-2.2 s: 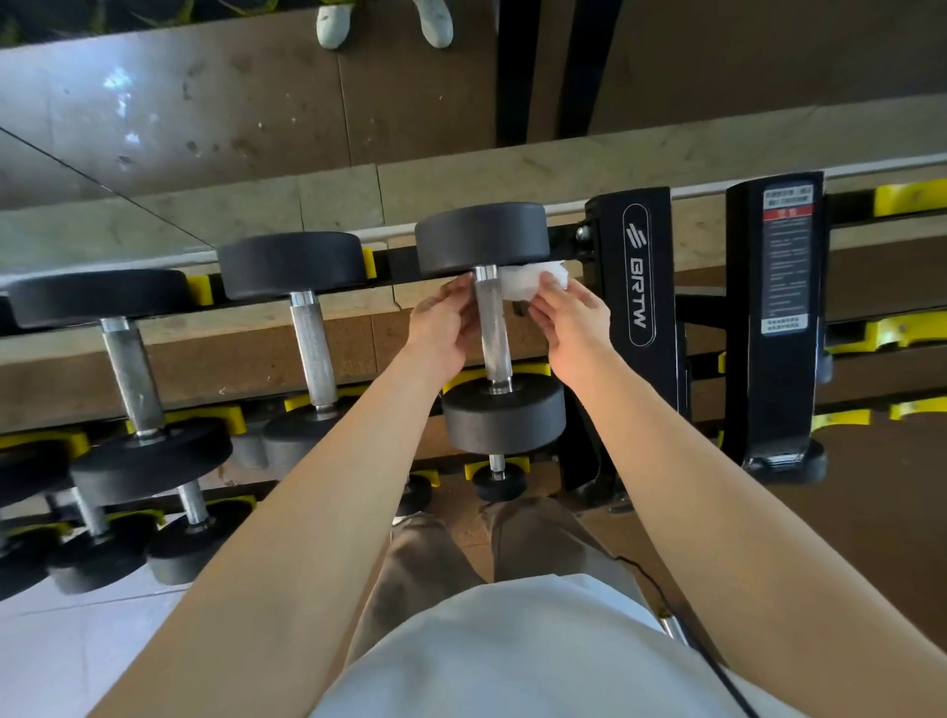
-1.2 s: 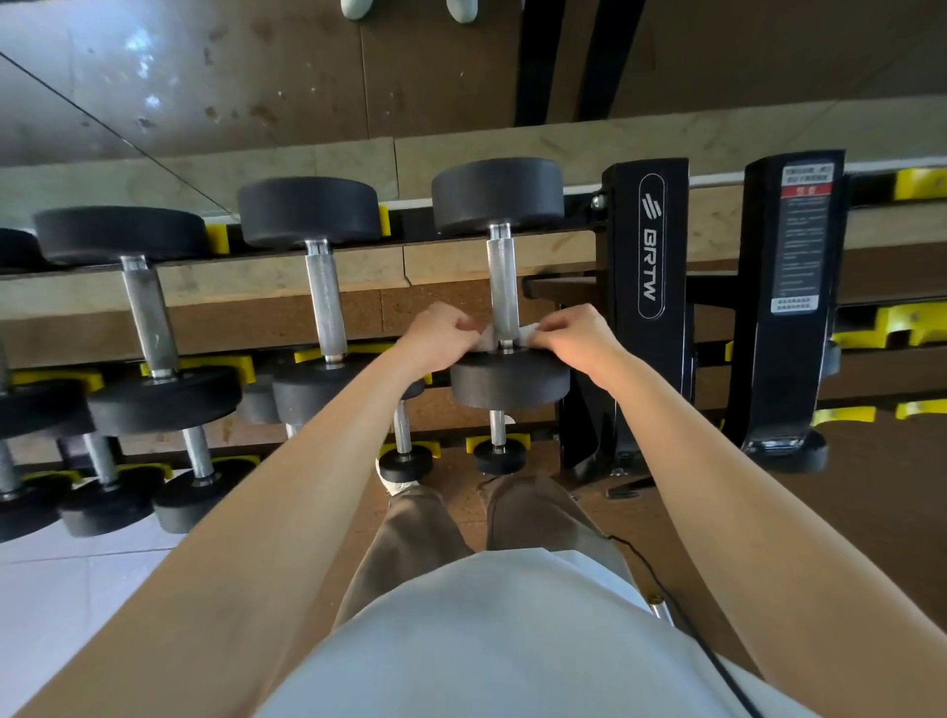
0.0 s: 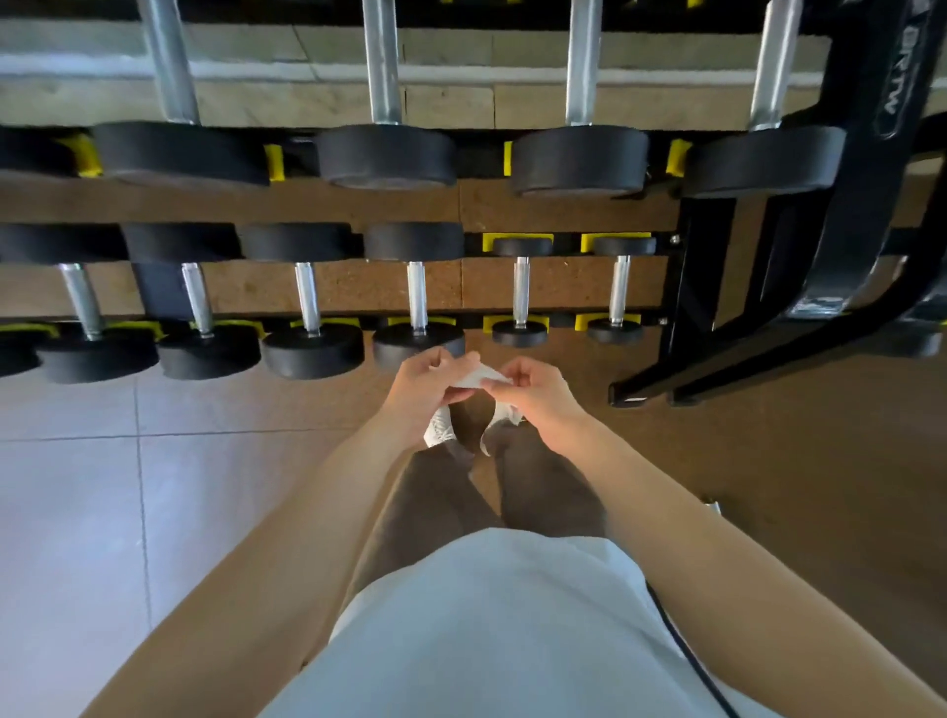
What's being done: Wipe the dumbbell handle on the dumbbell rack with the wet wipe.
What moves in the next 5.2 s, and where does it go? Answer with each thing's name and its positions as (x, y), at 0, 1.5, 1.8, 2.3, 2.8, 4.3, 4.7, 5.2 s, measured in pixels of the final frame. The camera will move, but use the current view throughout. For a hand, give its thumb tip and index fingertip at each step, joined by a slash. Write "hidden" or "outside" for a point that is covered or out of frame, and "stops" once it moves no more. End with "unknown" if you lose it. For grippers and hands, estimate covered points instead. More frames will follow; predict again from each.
white wet wipe: (479, 378) (414, 270) (413, 268) (416, 269) (411, 308) (425, 267) (431, 269) (432, 292)
left hand: (475, 358)/(462, 371) (405, 270)/(396, 271) (403, 268)/(393, 269) (402, 267)/(397, 271) (396, 303)/(390, 303) (405, 269)/(411, 272) (405, 267)/(405, 267) (403, 295)/(407, 288)
right hand: (483, 385)/(494, 380) (432, 272)/(438, 272) (428, 268)/(432, 273) (436, 269)/(440, 271) (431, 308)/(439, 310) (414, 276)/(420, 274) (435, 274)/(438, 272) (444, 290)/(438, 292)

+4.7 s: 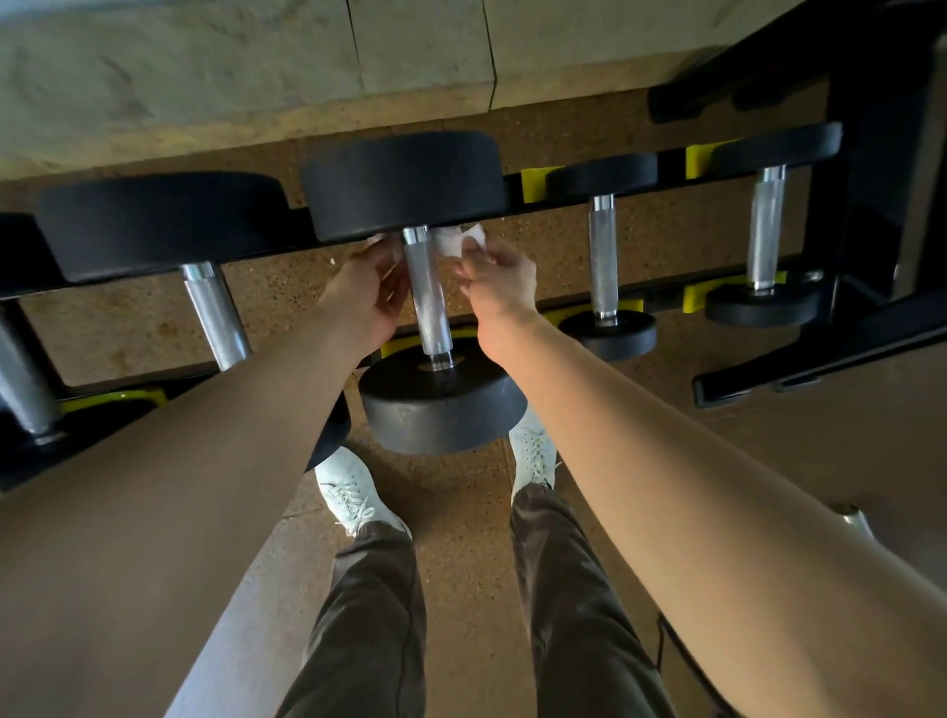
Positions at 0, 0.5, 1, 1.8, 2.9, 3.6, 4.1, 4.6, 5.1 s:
white wet wipe: (453, 238) (460, 281) (463, 344) (415, 361) (193, 286) (200, 284) (231, 319) (257, 356) (258, 385)
left hand: (404, 241)/(403, 243) (408, 295)/(412, 280) (417, 355)/(417, 346) (407, 367)/(401, 371) (163, 287)/(161, 293) (172, 275)/(182, 278) (199, 328)/(195, 328) (220, 371)/(209, 371) (223, 386)/(224, 388)
right hand: (462, 245)/(464, 243) (481, 273)/(470, 280) (491, 343)/(493, 348) (452, 347)/(456, 356) (210, 277)/(223, 279) (205, 279)/(221, 275) (249, 302)/(265, 304) (290, 344)/(306, 332) (278, 375)/(287, 372)

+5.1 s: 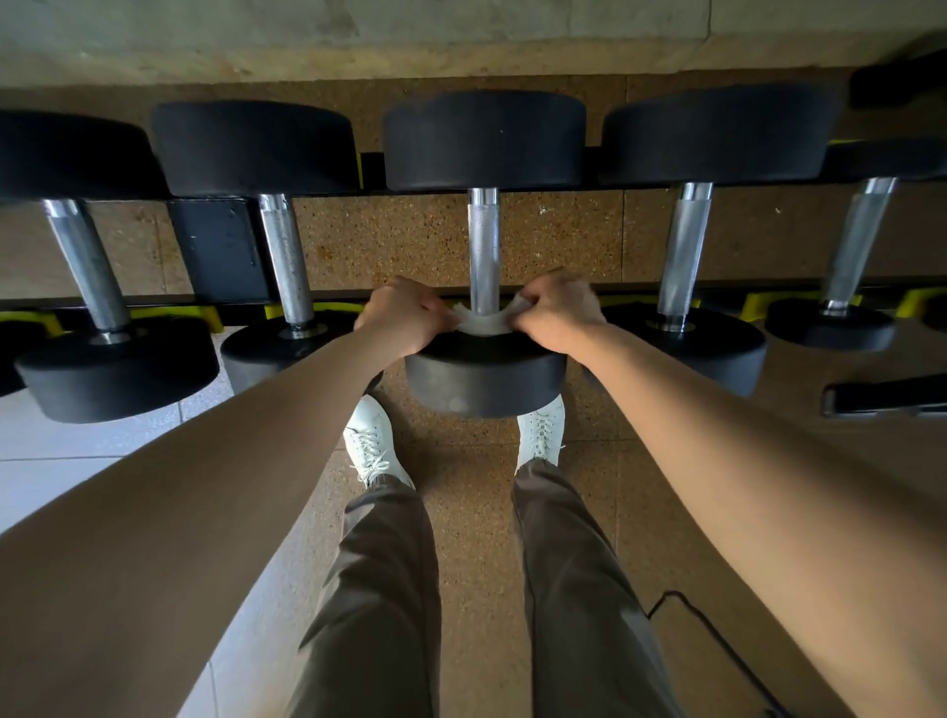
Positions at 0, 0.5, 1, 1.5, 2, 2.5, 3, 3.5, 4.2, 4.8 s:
white wet wipe: (485, 318) (570, 260) (517, 200) (521, 211) (511, 245) (505, 298) (467, 320) (394, 302) (247, 241) (272, 212)
left hand: (455, 314)/(450, 315) (444, 295)/(452, 293) (463, 208)/(460, 202) (464, 212)/(470, 208) (453, 242)/(462, 238) (454, 292)/(464, 301) (457, 317)/(455, 338) (357, 305)/(359, 309) (230, 256)/(228, 237) (245, 211)/(240, 209)
right hand: (508, 312)/(512, 310) (588, 244)/(593, 253) (496, 204)/(496, 199) (538, 203)/(543, 197) (537, 242)/(532, 238) (517, 289)/(517, 295) (510, 323)/(506, 320) (425, 332)/(404, 283) (265, 221)/(283, 235) (285, 210)/(292, 211)

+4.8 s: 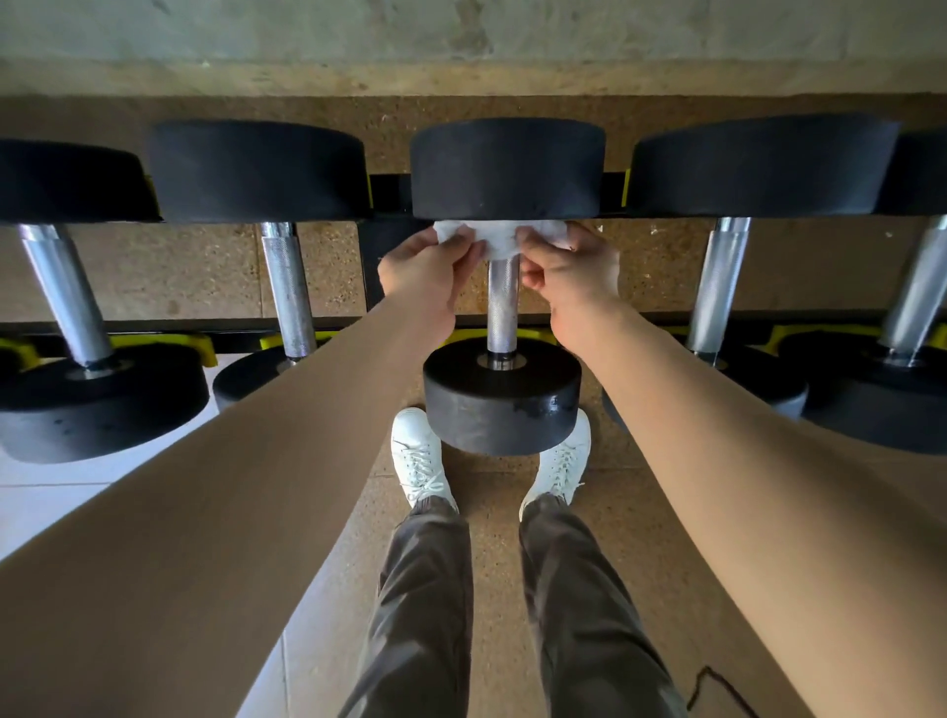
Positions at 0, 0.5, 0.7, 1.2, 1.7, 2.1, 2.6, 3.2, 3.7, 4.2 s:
white wet wipe: (500, 237) (507, 245) (508, 263) (492, 296) (505, 336) (499, 354) (535, 290) (527, 337) (529, 297) (475, 234)
left hand: (473, 236)/(459, 233) (482, 246)/(465, 243) (483, 265)/(461, 265) (453, 294)/(435, 293) (464, 322)/(445, 315) (460, 344)/(432, 341) (510, 336)/(521, 305) (483, 319)/(488, 284) (483, 240)/(498, 240) (442, 233)/(450, 233)
right hand: (517, 234)/(525, 236) (525, 238)/(532, 253) (532, 251)/(541, 259) (523, 287)/(530, 304) (536, 327)/(547, 336) (525, 352)/(539, 343) (533, 314)/(537, 302) (522, 336)/(514, 341) (522, 296)/(489, 258) (513, 244)/(520, 231)

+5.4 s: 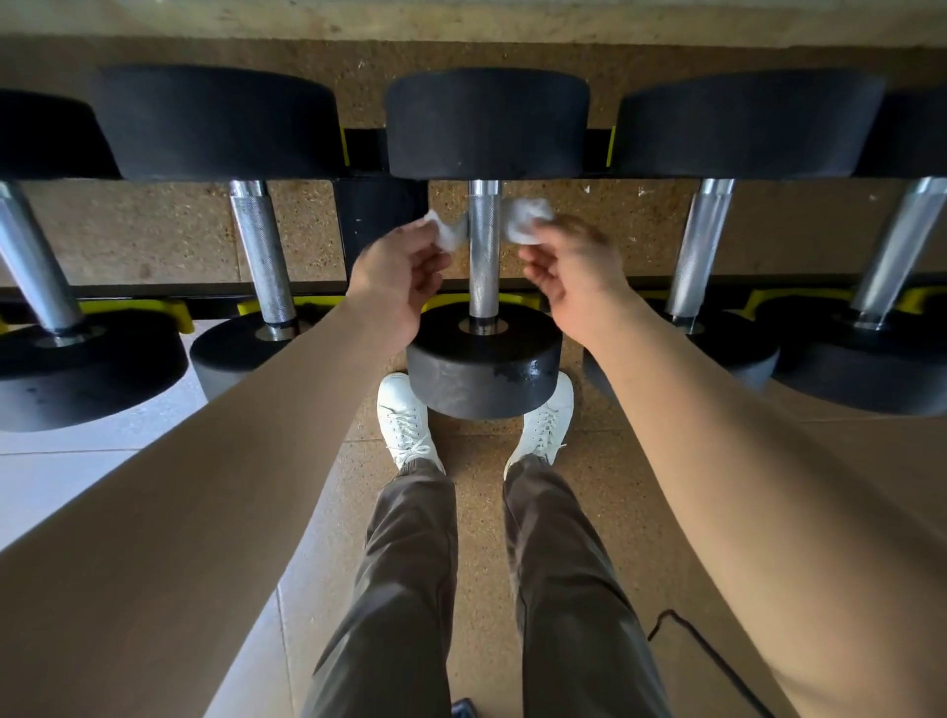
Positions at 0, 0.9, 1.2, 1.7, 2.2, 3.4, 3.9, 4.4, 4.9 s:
white wet wipe: (500, 222) (459, 293) (513, 304) (528, 290) (492, 273) (468, 229) (366, 329) (201, 276) (215, 234)
left hand: (435, 233)/(439, 229) (401, 291)/(416, 290) (442, 313)/(452, 312) (461, 317)/(462, 327) (477, 253)/(483, 267) (414, 337)/(437, 309) (360, 341)/(371, 307) (220, 299)/(215, 298) (166, 236)/(166, 226)
right hand: (527, 229)/(528, 226) (509, 303)/(513, 298) (564, 297)/(572, 308) (554, 292)/(564, 303) (488, 308)/(494, 268) (476, 252)/(470, 239) (375, 335)/(371, 312) (193, 319)/(240, 273) (251, 244)/(238, 242)

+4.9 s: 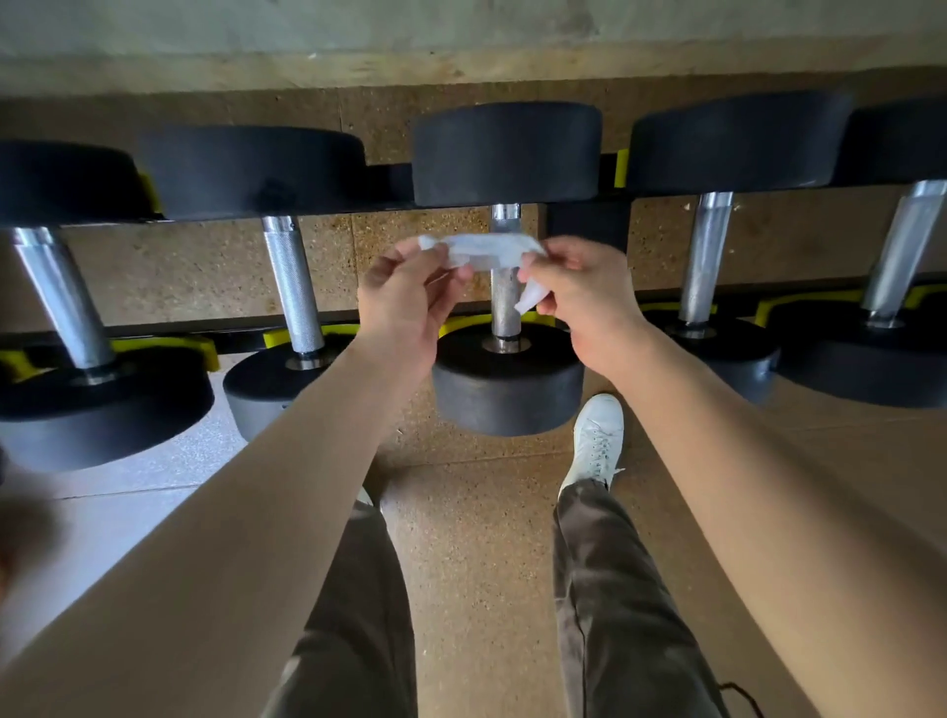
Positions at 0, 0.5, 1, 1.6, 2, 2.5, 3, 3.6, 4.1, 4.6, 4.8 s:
white wet wipe: (490, 253) (519, 230) (514, 245) (502, 320) (499, 331) (542, 261) (521, 254) (487, 220) (477, 235) (528, 304) (478, 328)
left hand: (446, 257)/(433, 250) (479, 237)/(480, 224) (475, 255)/(469, 247) (436, 319)/(406, 312) (432, 324)/(422, 328) (469, 267)/(485, 247) (475, 243)/(483, 244) (486, 233)/(482, 221) (470, 242)/(470, 239) (483, 309)/(484, 302) (464, 332)/(469, 328)
right hand: (524, 260)/(519, 259) (556, 214)/(563, 210) (556, 251)/(558, 249) (545, 326)/(550, 324) (549, 327)/(554, 322) (555, 237)/(552, 229) (521, 252)/(511, 246) (531, 215)/(538, 204) (529, 237)/(539, 222) (546, 307)/(545, 292) (526, 338)/(518, 317)

